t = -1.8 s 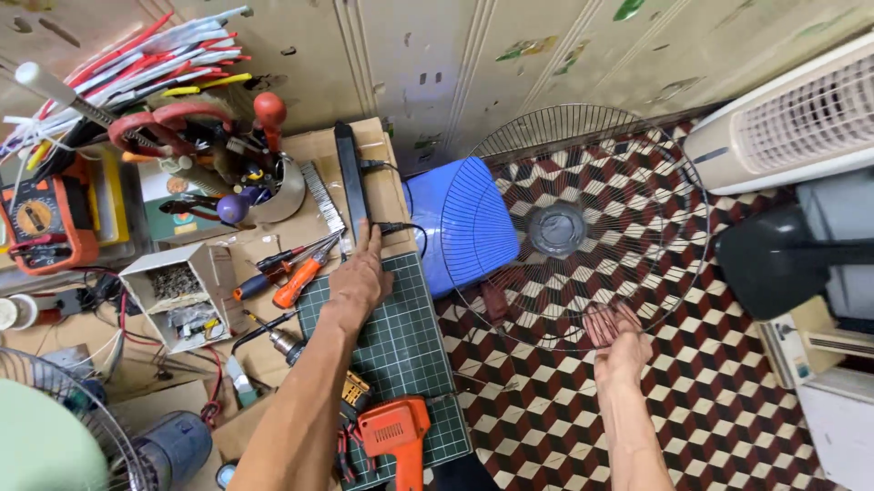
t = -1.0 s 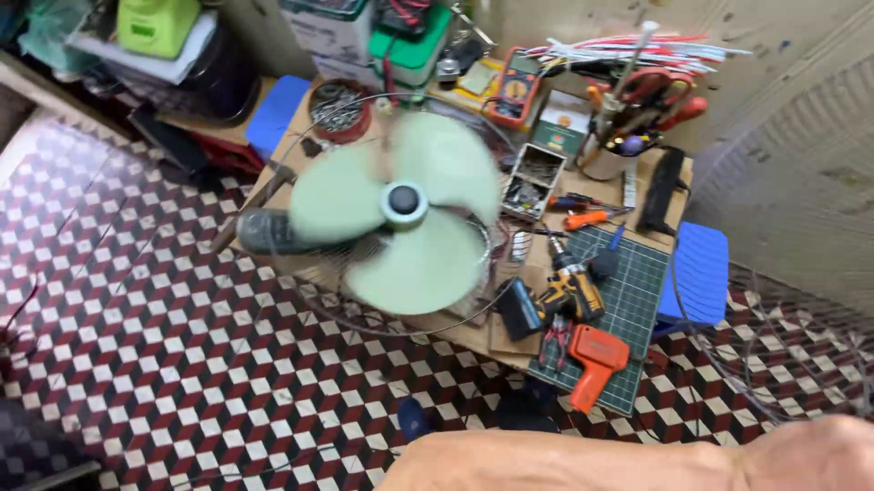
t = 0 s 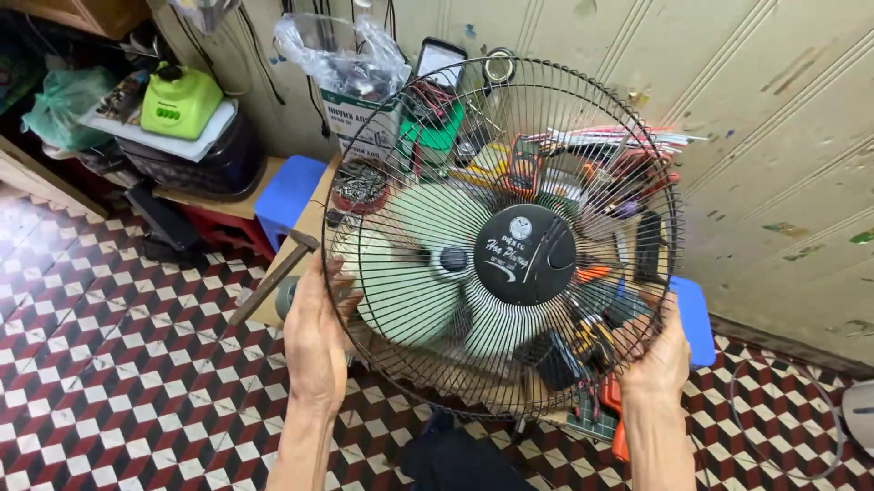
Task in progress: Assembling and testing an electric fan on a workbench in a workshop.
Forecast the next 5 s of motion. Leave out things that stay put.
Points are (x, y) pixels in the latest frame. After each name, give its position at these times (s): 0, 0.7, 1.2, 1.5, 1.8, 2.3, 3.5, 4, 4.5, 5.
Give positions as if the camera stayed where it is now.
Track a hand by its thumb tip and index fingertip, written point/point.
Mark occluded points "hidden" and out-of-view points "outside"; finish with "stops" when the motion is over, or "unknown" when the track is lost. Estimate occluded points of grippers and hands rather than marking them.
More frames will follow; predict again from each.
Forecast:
black wire front fan grille: (505, 243) (498, 208) (470, 238) (459, 253) (460, 257) (455, 258) (457, 246) stops
left hand: (308, 276)/(330, 243) (389, 146)/(363, 145) (415, 149)/(405, 147) (423, 163)/(414, 160) (424, 165)/(411, 160) (421, 170)/(408, 167) (417, 169)/(407, 170) (409, 178)/(398, 173) (405, 178)/(394, 175) (400, 177)/(392, 173)
right hand: (672, 295)/(647, 294) (622, 323)/(603, 313) (511, 380)/(518, 376) (480, 391)/(488, 403) (480, 395)/(487, 410) (479, 385)/(487, 405) (496, 365)/(504, 370) (510, 361)/(503, 357) (514, 358)/(509, 354) (512, 358)/(519, 361)

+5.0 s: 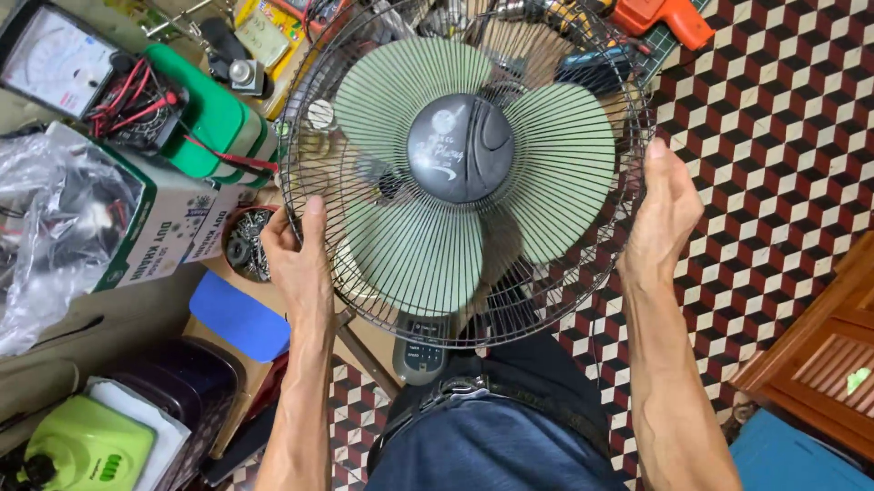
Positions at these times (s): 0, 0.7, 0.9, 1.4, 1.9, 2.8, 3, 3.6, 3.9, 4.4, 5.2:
left hand: (314, 205)/(288, 208) (316, 202)/(292, 208) (317, 201)/(292, 208) (316, 200)/(293, 207) (319, 199)/(295, 207) (333, 190)/(301, 204) (334, 186)/(304, 203) (310, 167)/(287, 169) (313, 155)/(294, 149) (320, 161)/(292, 152) (321, 161)/(293, 149)
right hand: (661, 150)/(644, 139) (655, 149)/(637, 143) (655, 148)/(636, 141) (656, 147)/(638, 141) (657, 149)/(639, 142) (665, 144)/(651, 140) (667, 141)/(656, 137) (666, 136)/(663, 130) (655, 131)/(653, 122) (657, 131)/(654, 123) (663, 132)/(654, 125)

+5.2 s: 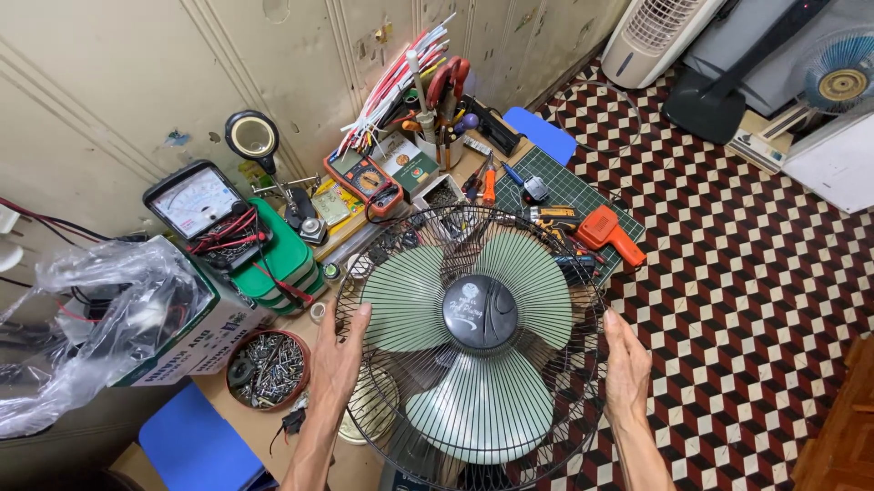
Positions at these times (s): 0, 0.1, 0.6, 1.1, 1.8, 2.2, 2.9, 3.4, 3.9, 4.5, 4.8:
black wire front fan grille: (475, 327) (476, 327) (481, 323) (498, 299) (489, 310) (480, 313) stops
left hand: (364, 309)/(332, 296) (364, 310)/(332, 296) (332, 339)/(342, 327) (353, 389)/(359, 382) (358, 394)/(365, 391) (339, 406)/(348, 397) (565, 350)/(567, 333) (573, 281)/(558, 262) (585, 233)/(595, 251) (568, 150)/(533, 156) (432, 138)/(407, 140)
right hand: (614, 316)/(607, 310) (615, 317)/(606, 312) (618, 320)/(616, 314) (622, 313)/(608, 308) (656, 326)/(641, 324) (644, 341)/(680, 304) (675, 268)/(674, 240) (632, 236)/(607, 251) (617, 226)/(613, 198) (607, 174)/(585, 157) (585, 178)/(569, 169)

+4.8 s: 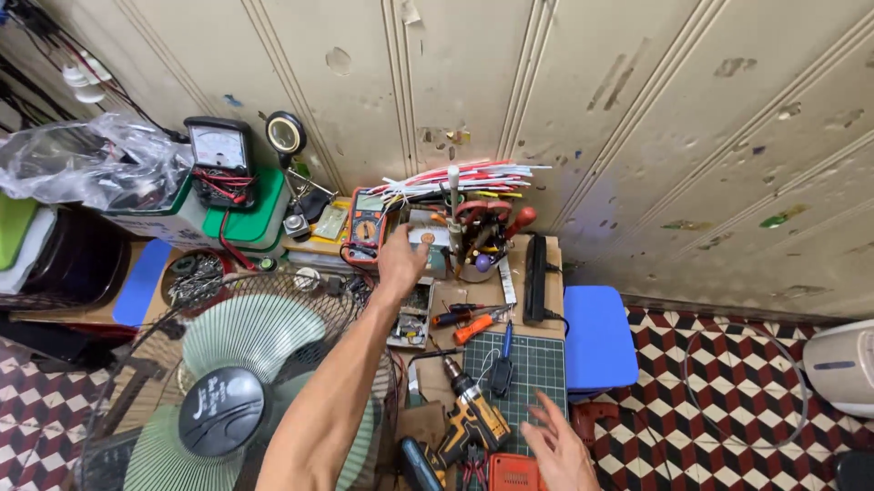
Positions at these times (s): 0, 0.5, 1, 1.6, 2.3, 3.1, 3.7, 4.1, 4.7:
bundle of coloured heat-shrink tubes: (457, 179) (453, 176) (335, 151) (387, 146) (432, 167) (384, 195) stops
bunch of white zip ties: hidden hidden (461, 186) (467, 190) (494, 184) (454, 335) (470, 375) (420, 394) hidden
single white zip tie: hidden hidden hidden hidden hidden (576, 387) (514, 431) outside outside
left hand: (427, 242)/(413, 223) (413, 199)/(409, 173) (393, 184)/(380, 192) (413, 185)/(390, 185) (430, 214)/(399, 196) (485, 361)/(498, 352) (501, 414)/(509, 404) (453, 421)/(455, 421) outside
right hand: (527, 421)/(543, 394) (518, 433)/(530, 420) (500, 356)/(505, 346) (480, 189)/(485, 188) (505, 176)/(506, 175) (615, 405)/(613, 395) (521, 446)/(517, 421) (516, 489)/(516, 472) outside

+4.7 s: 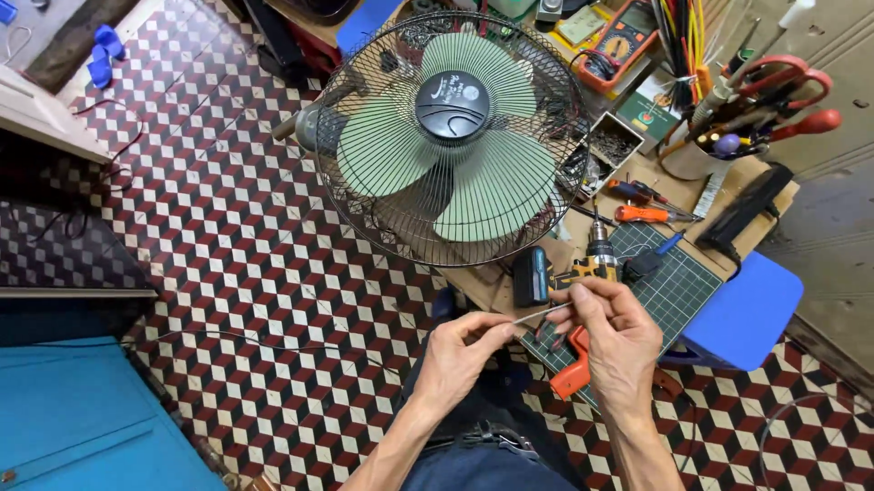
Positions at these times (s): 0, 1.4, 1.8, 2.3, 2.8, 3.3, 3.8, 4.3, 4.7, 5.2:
single white zip tie: (541, 314) (375, 250) (371, 256) (340, 215) (296, 206) (340, 220) (350, 227) (328, 234) stops
left hand: (509, 328)/(513, 322) (339, 247)/(352, 253) (349, 255)/(361, 256) (333, 242)/(355, 241) (346, 237)/(362, 235) (348, 237)/(362, 232) (362, 248)/(367, 243) (325, 251)/(339, 242) (323, 251)/(335, 245) (321, 245)/(331, 239)
right hand: (585, 289)/(576, 281) (420, 254)/(418, 247) (409, 253)/(415, 239) (375, 222)/(378, 208) (320, 223)/(306, 205) (316, 215)/(303, 199) (328, 218)/(325, 203) (323, 235)/(318, 220) (322, 238)/(320, 223) (328, 235)/(333, 227)

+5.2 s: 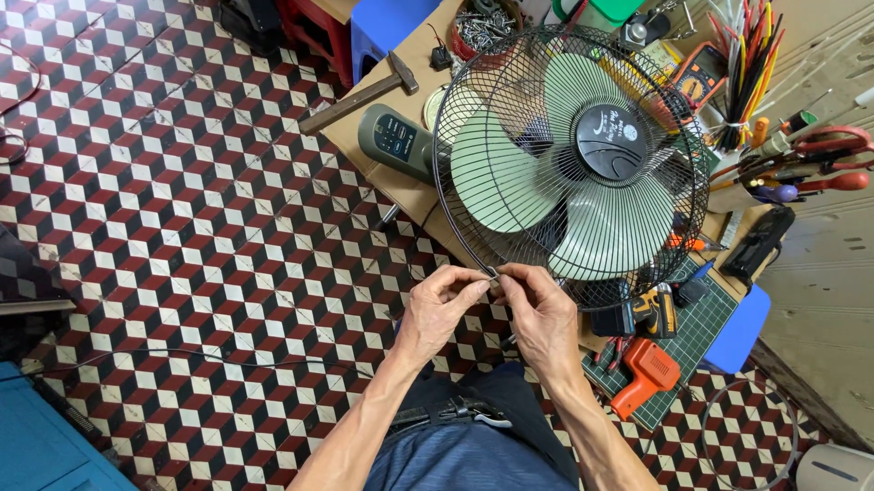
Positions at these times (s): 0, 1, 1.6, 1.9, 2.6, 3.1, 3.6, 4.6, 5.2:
single white zip tie: (492, 276) (497, 268) (525, 262) (532, 265) (517, 267) (520, 272) (563, 267) (548, 275) (548, 275)
left hand: (482, 288)/(487, 281) (489, 286)/(489, 279) (489, 280)/(490, 266) (493, 285)/(494, 265) (493, 283)/(491, 271) (488, 279)/(485, 270) (495, 277)/(491, 266) (475, 257)/(474, 251) (469, 263)/(462, 256)
right hand: (504, 281)/(499, 270) (502, 284)/(498, 272) (503, 276)/(504, 272) (508, 274)/(509, 271) (514, 281)/(519, 276) (514, 294)/(509, 295) (538, 325)/(532, 322) (702, 185)/(683, 185) (696, 181)/(686, 178)

